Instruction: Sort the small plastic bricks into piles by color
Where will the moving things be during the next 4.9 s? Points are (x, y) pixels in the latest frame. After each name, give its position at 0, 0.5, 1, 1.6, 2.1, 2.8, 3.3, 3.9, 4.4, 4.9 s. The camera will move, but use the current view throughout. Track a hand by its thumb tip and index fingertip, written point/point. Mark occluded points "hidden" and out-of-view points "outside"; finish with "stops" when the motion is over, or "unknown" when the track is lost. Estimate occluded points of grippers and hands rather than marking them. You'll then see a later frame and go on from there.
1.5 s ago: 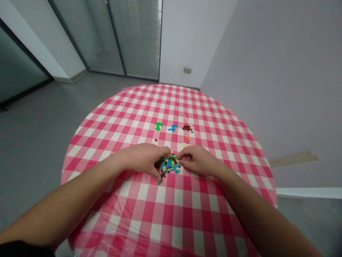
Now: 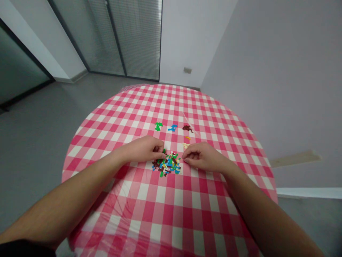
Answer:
small cream brick: hidden (177, 157) (176, 148) (176, 148) (175, 149) (177, 149) (177, 148) (176, 148) (178, 147) (190, 138)
left hand: (165, 156)/(156, 157) (167, 157)/(158, 159) (177, 152)/(177, 152) (177, 150)/(175, 149) (177, 151)/(175, 150) (176, 151)/(176, 149) (175, 148)/(175, 150) (177, 150)/(176, 153) (175, 148)/(176, 153) (174, 145)/(175, 151)
right hand: (187, 160)/(181, 160) (180, 162)/(175, 164) (180, 148)/(176, 148) (180, 147)/(177, 148) (179, 149)/(176, 149) (179, 150)/(176, 150) (178, 150)/(177, 149) (178, 148)/(175, 148) (177, 149)/(174, 147) (190, 140)/(188, 138)

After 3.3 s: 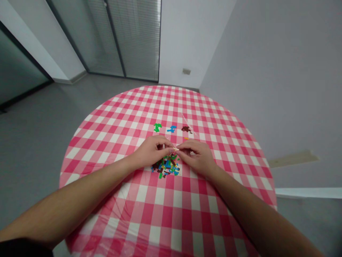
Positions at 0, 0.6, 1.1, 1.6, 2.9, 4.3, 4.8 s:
small cream brick: (176, 149) (175, 149) (177, 148) (188, 139) (185, 145) hidden hidden
small cream brick: hidden hidden hidden hidden hidden (181, 144) (175, 150)
left hand: (174, 149)/(174, 151) (175, 151)/(174, 154) (174, 149)/(175, 155) (172, 146)/(174, 152) (170, 156)/(171, 158) (174, 150)/(175, 150) (176, 150)/(172, 149)
right hand: (177, 151)/(176, 151) (177, 150)/(174, 149) (176, 150)/(173, 148) (189, 141)/(187, 139) (189, 146)/(185, 146) (184, 147)/(181, 146) (177, 151)/(173, 150)

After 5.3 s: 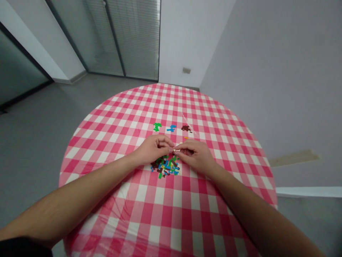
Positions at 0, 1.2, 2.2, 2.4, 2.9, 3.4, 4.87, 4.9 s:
small cream brick: (177, 151) (177, 150) (189, 147) (189, 148) (189, 148) (191, 147) hidden hidden
right hand: (175, 152)/(173, 151) (177, 150)/(174, 149) (192, 147)/(190, 147) (192, 148)/(189, 148) (192, 147)/(189, 148) (194, 147)/(192, 149) (185, 172)/(180, 173) (185, 172)/(180, 173)

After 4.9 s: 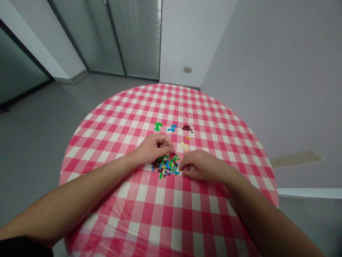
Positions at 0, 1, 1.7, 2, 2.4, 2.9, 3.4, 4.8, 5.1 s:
right hand: (186, 172)/(180, 173) (187, 168)/(183, 172) (188, 148)/(183, 141) (187, 147)/(185, 145) (187, 147)/(190, 144) (195, 147)/(196, 145) (197, 152)/(194, 148) (191, 148)/(189, 148) (188, 159)/(184, 161)

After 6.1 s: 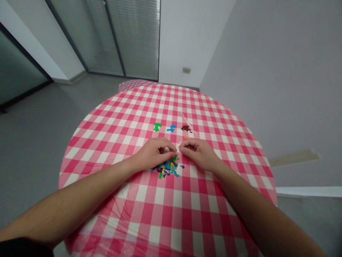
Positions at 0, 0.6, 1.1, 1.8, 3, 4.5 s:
left hand: (174, 153)/(176, 153) (175, 152)/(176, 152) (175, 150)/(175, 153) (173, 144)/(175, 150) (174, 146)/(172, 154) (174, 148)/(172, 156)
right hand: (181, 149)/(179, 151) (177, 152)/(176, 155) (178, 153)/(177, 153) (184, 146)/(183, 147) (185, 160)/(181, 163) (193, 145)/(189, 146)

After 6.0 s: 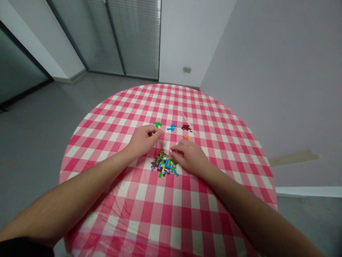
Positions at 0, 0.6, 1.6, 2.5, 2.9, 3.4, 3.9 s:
left hand: (162, 131)/(160, 139) (153, 122)/(156, 128) (170, 141)/(171, 141) (169, 143)/(170, 141) (166, 142)/(169, 144) (165, 144)/(168, 147) (162, 142)/(166, 146)
right hand: (172, 152)/(171, 152) (169, 153)/(168, 154) (180, 143)/(181, 143) (177, 146)/(176, 146) (178, 156)/(174, 158) stops

